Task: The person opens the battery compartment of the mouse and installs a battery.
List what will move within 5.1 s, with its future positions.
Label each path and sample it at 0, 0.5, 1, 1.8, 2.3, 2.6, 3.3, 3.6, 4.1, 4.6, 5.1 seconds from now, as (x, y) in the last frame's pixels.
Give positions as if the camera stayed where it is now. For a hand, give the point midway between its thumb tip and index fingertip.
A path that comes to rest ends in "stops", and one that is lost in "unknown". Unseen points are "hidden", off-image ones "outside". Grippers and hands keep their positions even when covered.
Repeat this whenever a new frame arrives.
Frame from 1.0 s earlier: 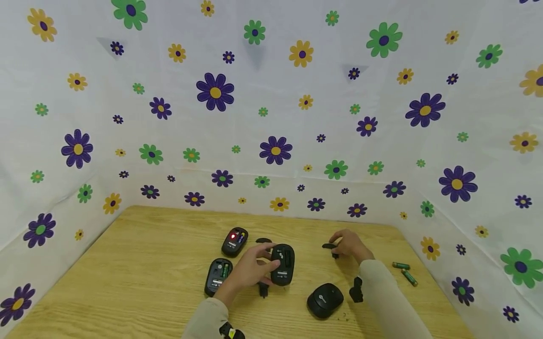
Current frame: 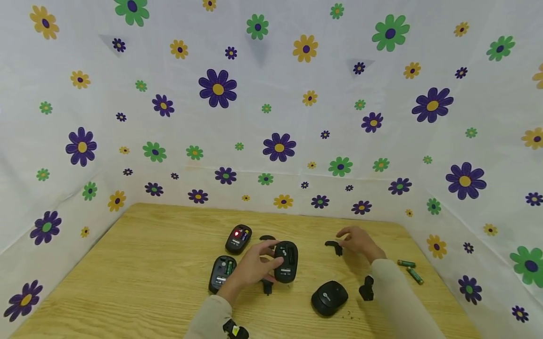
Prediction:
green AA battery: (406, 264) hidden hidden (399, 259) (400, 260) (396, 258) (387, 255) (382, 250) (372, 243) (361, 236) (349, 235)
right hand: (338, 238) (355, 242) (374, 249) (395, 256) (397, 256) (397, 257) (383, 253) (376, 249) (365, 241) (354, 236) (343, 232)

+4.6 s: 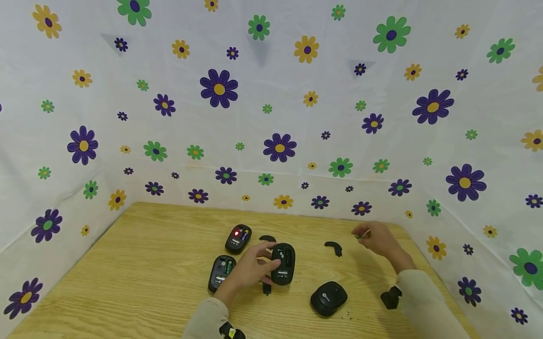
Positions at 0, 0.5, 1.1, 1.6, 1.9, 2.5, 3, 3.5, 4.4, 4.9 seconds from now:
green AA battery: (361, 236) (349, 236) (339, 238) (332, 239) (330, 238) (327, 238) (325, 239) (318, 239) (301, 243) (295, 245)
right hand: (354, 236) (342, 233) (333, 232) (327, 233) (325, 234) (323, 234) (320, 233) (312, 232) (297, 237) (292, 239)

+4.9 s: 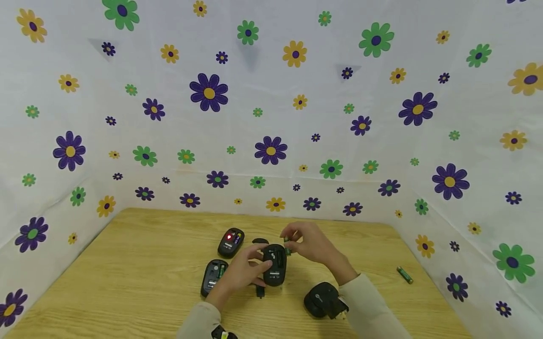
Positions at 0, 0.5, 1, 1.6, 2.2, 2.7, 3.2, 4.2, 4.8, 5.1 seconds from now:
green AA battery: (287, 247) (282, 248) (280, 252) (279, 257) stops
right hand: (284, 241) (280, 241) (278, 243) (277, 243) (277, 246) (277, 247) (275, 242) stops

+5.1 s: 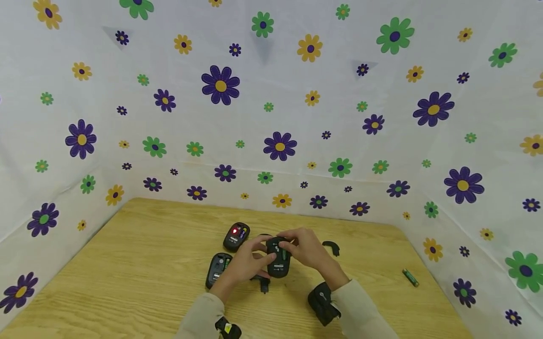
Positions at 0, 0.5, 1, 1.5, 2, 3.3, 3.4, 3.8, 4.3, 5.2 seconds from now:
black wireless mouse with open battery compartment: (278, 257) (278, 257) (279, 258) (279, 257) (280, 257) (291, 246) (292, 246) (293, 244) (296, 243) (299, 242)
green AA battery: (283, 255) (284, 254) (284, 255) (284, 255) (286, 255) (296, 242) (295, 242) (296, 241) (299, 239) (303, 239)
left hand: (277, 243) (277, 244) (277, 243) (277, 244) (278, 243) (289, 233) (290, 233) (290, 231) (292, 230) (296, 231)
right hand: (279, 237) (280, 238) (281, 238) (281, 239) (283, 238) (297, 234) (297, 234) (299, 233) (301, 231) (304, 231)

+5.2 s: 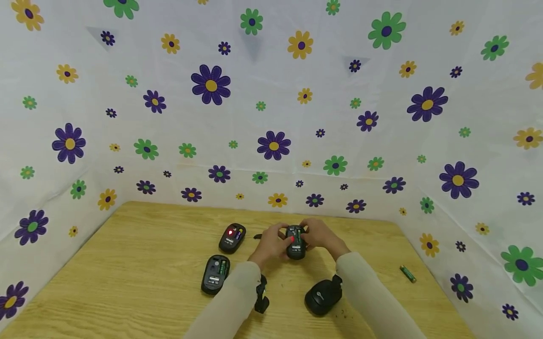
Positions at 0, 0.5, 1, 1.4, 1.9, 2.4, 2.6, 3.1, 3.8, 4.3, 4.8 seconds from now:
left hand: (292, 230) (294, 233) (297, 234) (298, 235) (300, 234) (299, 234) (299, 234) (295, 229) (299, 241) (304, 253) (310, 266)
right hand: (300, 231) (303, 233) (306, 235) (308, 235) (310, 235) (310, 235) (310, 236) (312, 234) (320, 241) (323, 250) (327, 258)

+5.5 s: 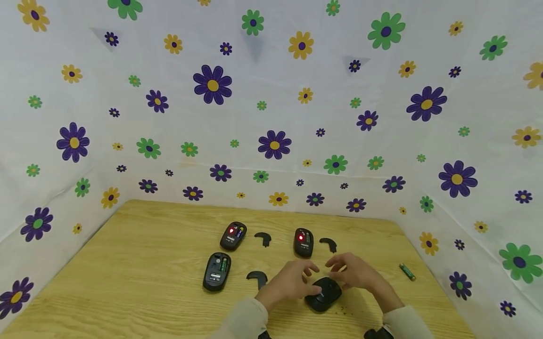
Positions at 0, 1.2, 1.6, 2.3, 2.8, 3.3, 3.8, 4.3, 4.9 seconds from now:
closed black wireless mouse with white logo: (323, 295) (324, 294) (324, 294) (324, 290) (319, 279) (311, 269) (305, 262) (301, 258) (296, 256)
left hand: (320, 277) (323, 282) (325, 285) (324, 287) (317, 276) (308, 264) (302, 257) (297, 252) (291, 249)
right hand: (328, 269) (331, 276) (330, 276) (330, 272) (327, 264) (321, 255) (314, 248) (309, 244) (308, 251)

